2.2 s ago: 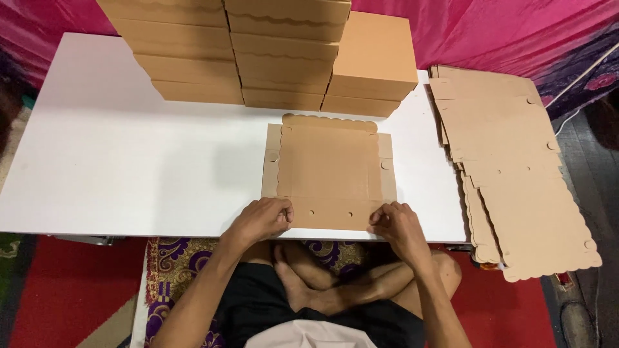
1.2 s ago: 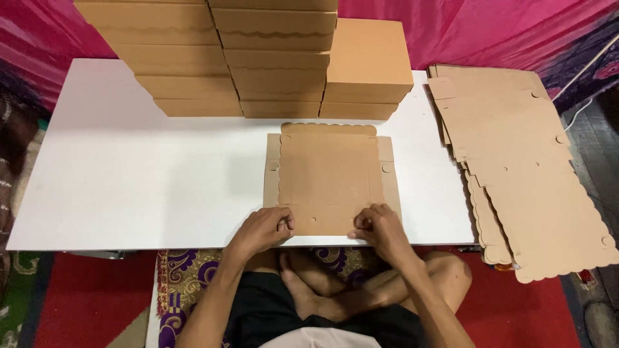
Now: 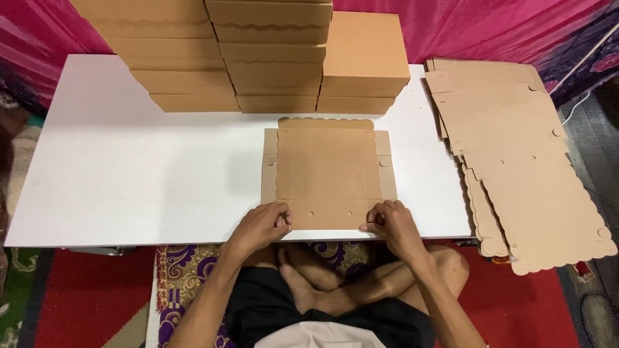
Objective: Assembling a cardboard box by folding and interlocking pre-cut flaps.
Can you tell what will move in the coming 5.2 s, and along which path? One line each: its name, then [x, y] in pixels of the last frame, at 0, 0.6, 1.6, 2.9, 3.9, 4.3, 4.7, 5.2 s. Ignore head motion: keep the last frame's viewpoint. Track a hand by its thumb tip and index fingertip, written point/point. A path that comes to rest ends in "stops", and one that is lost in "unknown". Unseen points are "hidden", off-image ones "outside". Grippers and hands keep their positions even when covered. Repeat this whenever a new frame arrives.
right hand: [362, 230]/[370, 224] [296, 228]/[302, 222] [353, 223]/[358, 221] [373, 230]/[381, 226] [300, 228]/[308, 219] [347, 227]/[354, 223] [359, 228]/[367, 223] [299, 229]/[308, 223]

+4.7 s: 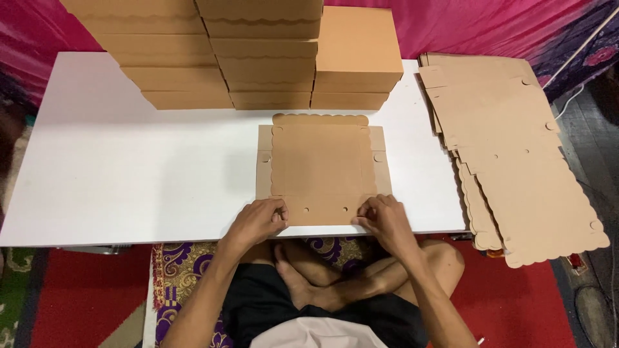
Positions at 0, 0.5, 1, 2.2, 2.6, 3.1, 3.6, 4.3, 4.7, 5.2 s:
left hand: [281, 224]/[281, 221] [283, 224]/[281, 221] [287, 224]/[281, 221] [285, 224]/[280, 222] [287, 223]/[291, 220] stops
right hand: [354, 223]/[362, 218] [294, 224]/[303, 219] [312, 225]/[320, 219] [300, 225]/[308, 221] [330, 225]/[339, 219] [366, 224]/[372, 219] [303, 223]/[310, 218] [370, 225]/[379, 220] [315, 225]/[323, 219] [303, 227]/[309, 221]

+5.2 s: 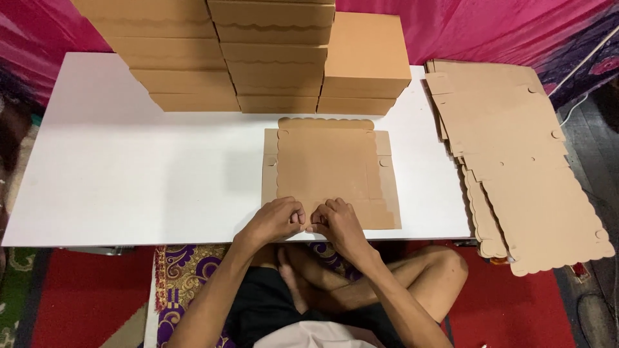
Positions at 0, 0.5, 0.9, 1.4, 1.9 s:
left hand: [297, 228]/[296, 224] [294, 228]/[294, 224] [296, 231]/[295, 225] [293, 231]/[292, 226] [285, 227]/[288, 224]
right hand: [309, 230]/[315, 223] [368, 230]/[377, 224] [311, 231]/[320, 226] [352, 229]/[359, 226] [319, 227]/[330, 222]

